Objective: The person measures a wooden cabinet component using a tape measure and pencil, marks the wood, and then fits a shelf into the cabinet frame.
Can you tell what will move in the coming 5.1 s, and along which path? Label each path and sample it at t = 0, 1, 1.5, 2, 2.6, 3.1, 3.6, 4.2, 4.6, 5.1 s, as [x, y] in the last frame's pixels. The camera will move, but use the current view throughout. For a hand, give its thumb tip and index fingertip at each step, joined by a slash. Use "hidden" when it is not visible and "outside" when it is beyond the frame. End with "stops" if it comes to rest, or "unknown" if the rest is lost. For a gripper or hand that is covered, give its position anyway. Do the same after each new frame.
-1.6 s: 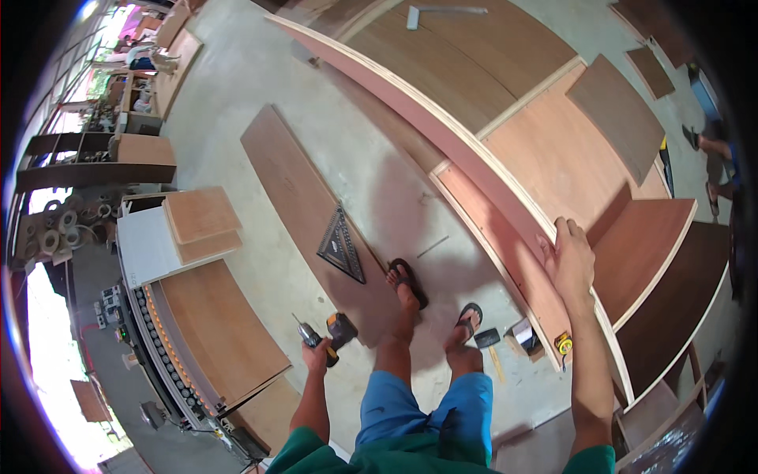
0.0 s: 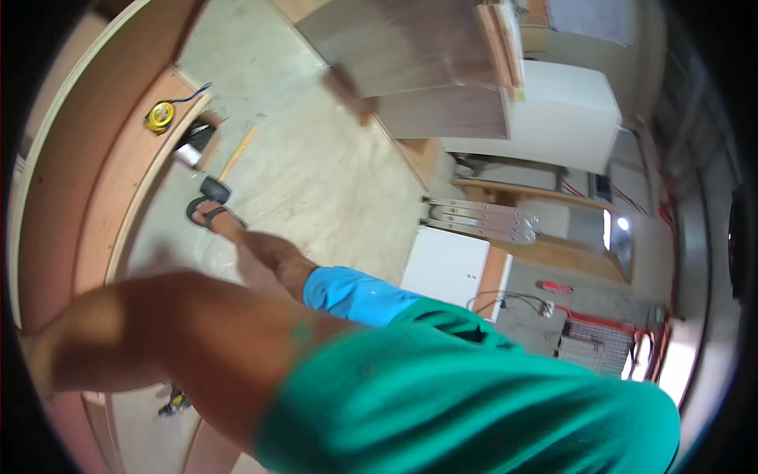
black screw: hidden [239, 110] [234, 108] [263, 110] [174, 105] [152, 128] [134, 152] hidden hidden hidden
black screw: hidden [248, 79] [248, 79] [261, 102] hidden hidden [138, 157] hidden hidden hidden

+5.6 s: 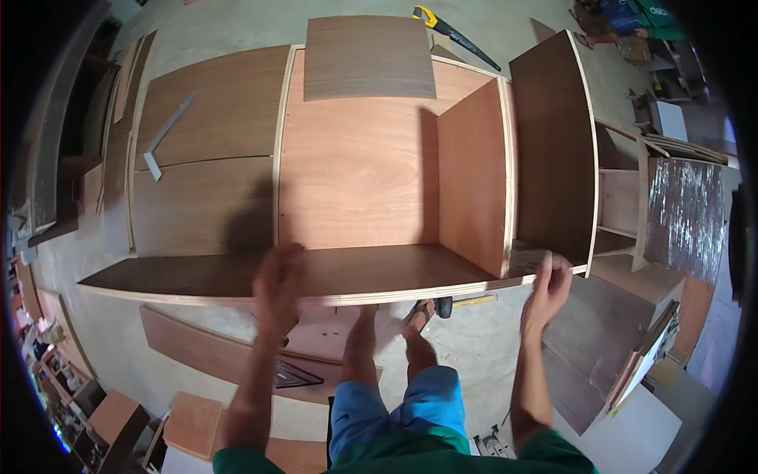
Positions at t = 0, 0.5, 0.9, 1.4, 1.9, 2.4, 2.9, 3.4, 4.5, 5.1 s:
square grey-brown laminated shelf panel: [370, 58] [370, 58] [370, 58] [369, 58] [381, 52] [374, 41] [386, 108] [348, 136] [360, 170] [332, 186]
left hand: [307, 263]/[302, 251] [300, 135]/[301, 145] [325, 87]/[299, 96] [331, 92]/[311, 101] [335, 58]/[337, 61] [338, 57]/[331, 45] [352, 187]/[364, 174] [320, 224]/[331, 215] [249, 312]/[261, 303] [330, 280]/[320, 261]
right hand: [537, 255]/[539, 256] [484, 141]/[503, 143] [490, 143]/[503, 145] [490, 141]/[503, 143] [493, 144]/[507, 150] [496, 145]/[508, 149] [495, 147]/[508, 150] [473, 151]/[487, 141] [340, 199]/[353, 154] [324, 206]/[347, 162]

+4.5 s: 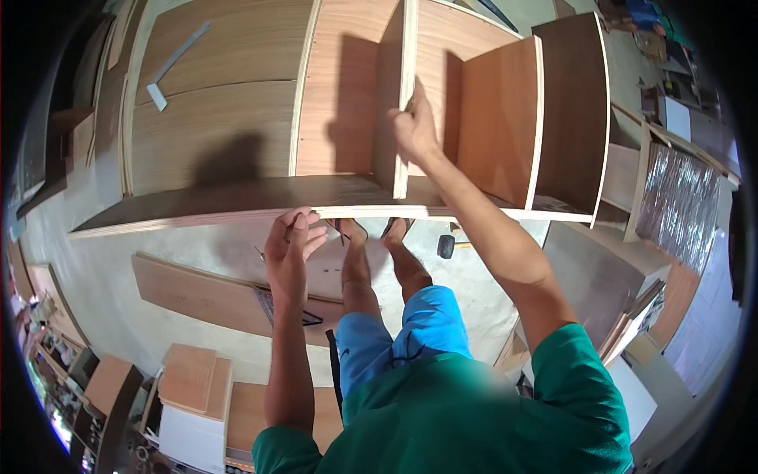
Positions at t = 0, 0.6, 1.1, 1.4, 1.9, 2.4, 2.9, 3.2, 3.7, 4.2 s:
square grey-brown laminated shelf panel: [399, 95] [381, 107] [377, 109] [380, 115] [385, 137] [383, 91] [383, 94] [390, 88] [383, 77] [389, 56]
left hand: [299, 218]/[307, 212] [387, 186]/[373, 169] [391, 196]/[373, 181] [384, 195]/[372, 181] [370, 175]/[369, 160] [390, 156]/[365, 129] [391, 109]/[363, 68] [384, 147]/[367, 127] [377, 146]/[357, 141] [381, 153]/[360, 96]
right hand: [395, 113]/[409, 74] [378, 118]/[403, 80] [370, 117]/[379, 82] [371, 122]/[390, 81] [380, 64]/[382, 55] [371, 33]/[373, 38] [371, 28]/[369, 30] [378, 9]/[376, 21] outside/[367, 15] outside

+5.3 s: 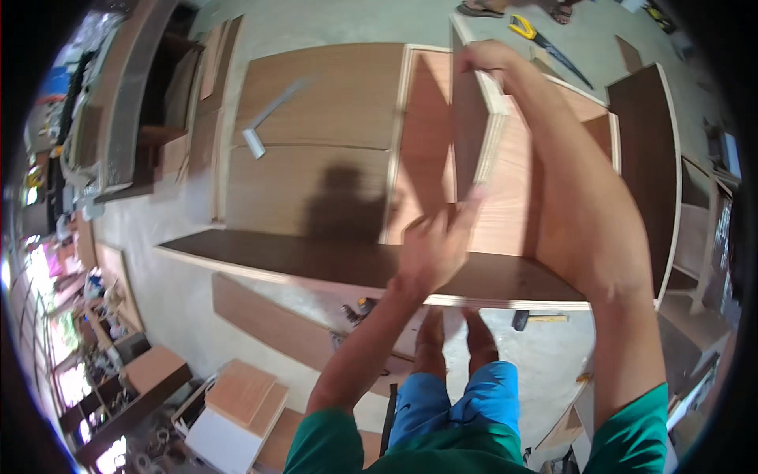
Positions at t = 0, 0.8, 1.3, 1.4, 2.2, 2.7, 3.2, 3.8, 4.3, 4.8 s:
square grey-brown laminated shelf panel: [474, 118] [461, 132] [424, 169] [443, 168] [518, 147] [516, 158] [513, 154] [491, 154] [478, 151] [484, 156]
left hand: [461, 225]/[467, 182] [428, 266]/[419, 244] [422, 285]/[415, 278] [421, 291]/[417, 289] [118, 358]/[122, 326] [435, 264]/[423, 244] [436, 256]/[422, 262] [424, 256]/[415, 264] [419, 254]/[410, 258] [413, 261]/[409, 261]
right hand: [456, 65]/[456, 64] [453, 79]/[454, 75] [450, 113]/[461, 100] [464, 137]/[472, 115] [501, 176]/[531, 145] [504, 179]/[520, 165] [502, 181]/[516, 169] [484, 181]/[502, 164] [479, 173]/[496, 157] [477, 175]/[496, 164]

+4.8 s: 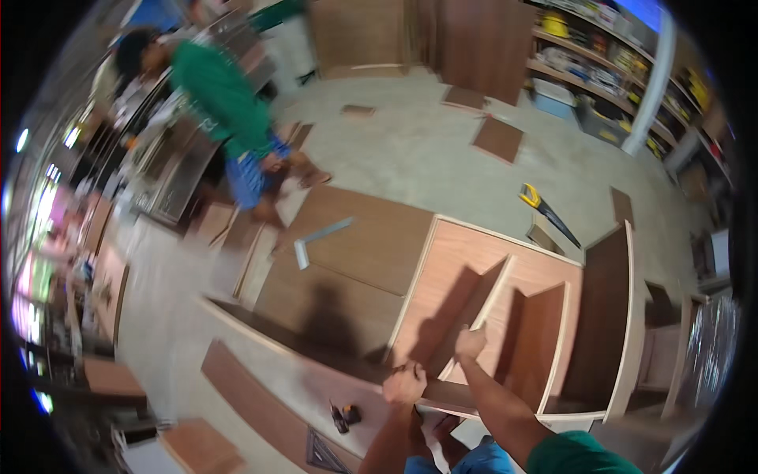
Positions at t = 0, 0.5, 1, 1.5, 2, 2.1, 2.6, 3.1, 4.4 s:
square grey-brown laminated shelf panel: [476, 318] [472, 321] [466, 321] [468, 316] [465, 319] [466, 319] [468, 324] [463, 331] [470, 323]

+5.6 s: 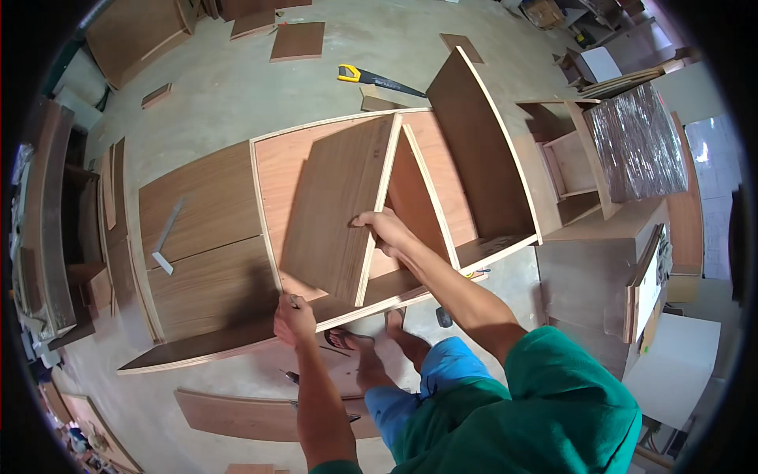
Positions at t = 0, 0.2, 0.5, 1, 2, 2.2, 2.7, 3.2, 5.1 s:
square grey-brown laminated shelf panel: [340, 207] [377, 189] [434, 223] [441, 250] [422, 256] [422, 256] [425, 258] [416, 263] [326, 263]
dark rectangular sanding block: hidden hidden hidden hidden hidden hidden hidden [104, 454] [266, 257]
left hand: [294, 298]/[294, 303] [299, 297]/[297, 302] [302, 297]/[299, 299] [302, 298]/[300, 302] [295, 307]/[294, 310] [294, 307]/[292, 310] [299, 305]/[295, 307] [203, 354]/[207, 340] [278, 283]/[287, 275]
right hand: [357, 220]/[353, 217] [403, 238]/[389, 230] [439, 296]/[428, 278] [424, 301]/[420, 287] [429, 215]/[446, 197] [428, 215]/[445, 197] [428, 215]/[445, 198] [426, 219]/[437, 202] [339, 217]/[298, 185]

